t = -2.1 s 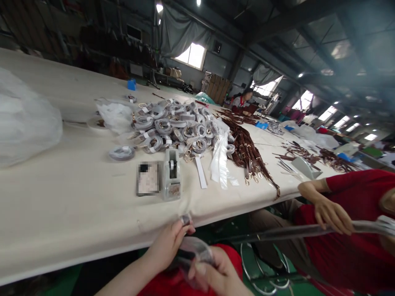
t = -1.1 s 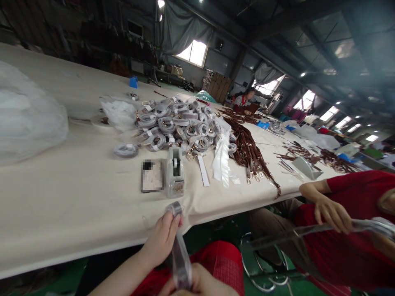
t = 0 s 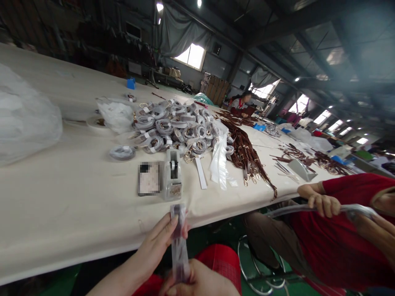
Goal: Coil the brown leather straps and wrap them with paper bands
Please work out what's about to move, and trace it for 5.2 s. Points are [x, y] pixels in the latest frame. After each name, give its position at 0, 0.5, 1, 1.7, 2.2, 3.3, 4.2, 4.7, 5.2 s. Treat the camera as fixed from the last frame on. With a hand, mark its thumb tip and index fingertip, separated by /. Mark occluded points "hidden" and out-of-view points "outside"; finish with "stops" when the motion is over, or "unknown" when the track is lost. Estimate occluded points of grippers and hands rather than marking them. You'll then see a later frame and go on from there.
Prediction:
strap in translucent sleeve: [179, 234] [188, 240] [186, 252] [168, 206] [184, 227] [182, 248] [184, 267] [184, 284] [186, 255]
left hand: [178, 217]/[187, 220] [190, 252]/[189, 249] [190, 233]/[189, 269] [164, 194]/[172, 194] [191, 241]/[183, 232] [179, 220]/[191, 241] [183, 236]/[192, 261] [191, 274]/[197, 260] [183, 235]/[186, 239]
right hand: [169, 295]/[159, 295] [204, 243]/[200, 263] [197, 262]/[187, 233] [183, 263]/[175, 267] [202, 252]/[197, 250] [193, 243]/[184, 257] [199, 273]/[192, 276] [189, 293]/[191, 274] [189, 261]/[188, 251]

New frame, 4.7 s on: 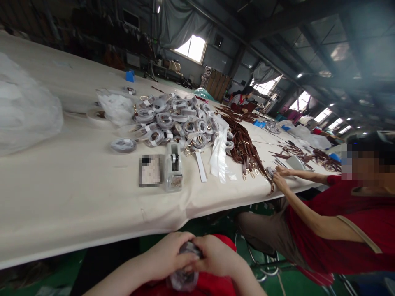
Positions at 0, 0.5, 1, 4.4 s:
strap in translucent sleeve: [185, 266] [187, 241] [176, 276] hidden
left hand: [192, 257]/[197, 246] [183, 223]/[187, 226] [180, 252]/[187, 249] unknown
right hand: [189, 274]/[191, 258] [189, 246]/[188, 238] [178, 283]/[182, 262] [218, 180]/[214, 183]

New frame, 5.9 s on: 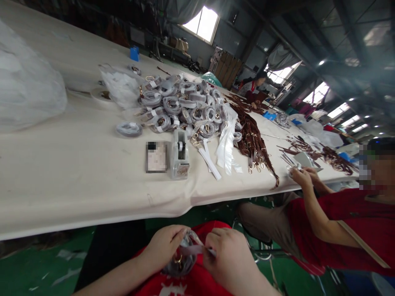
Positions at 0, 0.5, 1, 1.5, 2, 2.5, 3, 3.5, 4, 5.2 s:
strap in translucent sleeve: [183, 255] [183, 256] [185, 257] [185, 256] [185, 256] [184, 260] [190, 262] [187, 266] [188, 267] [196, 266]
white paper band: [196, 249] [195, 255] [203, 254] [190, 245] [188, 244] [192, 250] [194, 233] [192, 233] [193, 238] [197, 246]
left hand: [186, 230]/[191, 233] [190, 232]/[194, 234] [189, 232]/[194, 232] [189, 234]/[194, 235] [191, 235]/[196, 237] [191, 234]/[193, 245] [194, 238]/[191, 257] [191, 236]/[186, 254] [190, 242]/[188, 239] [198, 259]/[193, 270]
right hand: [209, 250]/[208, 255] [203, 252]/[209, 259] [201, 253]/[205, 262] [188, 263]/[189, 260] [188, 261]/[184, 255] [194, 258]/[192, 256] [197, 217]/[193, 237] [193, 228]/[194, 241] [191, 240]/[193, 251] [195, 251]/[199, 248]

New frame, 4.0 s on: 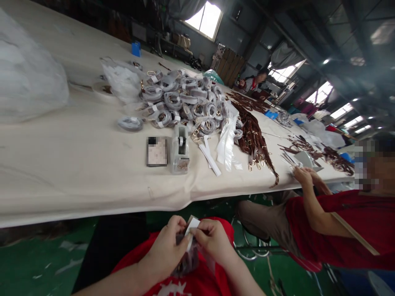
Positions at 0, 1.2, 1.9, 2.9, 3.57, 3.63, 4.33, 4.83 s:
strap in translucent sleeve: [186, 257] [194, 256] [181, 251] [177, 253] [182, 236] [181, 235] [175, 223] [170, 214]
white paper band: [192, 229] [196, 237] [186, 237] [185, 242] [175, 232] [175, 231] [171, 219] [168, 209]
piece of clear tape: hidden hidden hidden hidden hidden hidden [183, 165] [187, 195]
left hand: [189, 233]/[187, 230] [196, 250]/[191, 259] [187, 235]/[194, 237] [185, 235]/[190, 230] [187, 237]/[189, 232] unknown
right hand: [190, 231]/[192, 242] [193, 242]/[198, 239] [193, 235]/[187, 236] [189, 255]/[181, 234] [201, 206]/[195, 193] [199, 188]/[195, 178] [182, 166]/[184, 173] [189, 195]/[191, 202]

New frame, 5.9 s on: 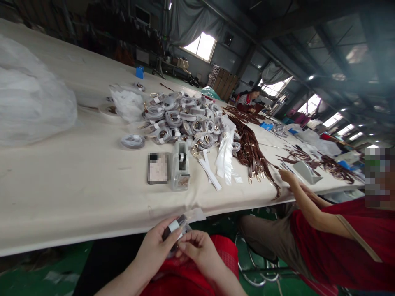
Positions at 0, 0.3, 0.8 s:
strap in translucent sleeve: [177, 234] [177, 233] [179, 250]
left hand: [181, 228]/[181, 218] [182, 236]/[183, 219] [187, 236]/[189, 228]
right hand: [179, 244]/[177, 246] [180, 243]/[177, 252] [187, 245]/[185, 234]

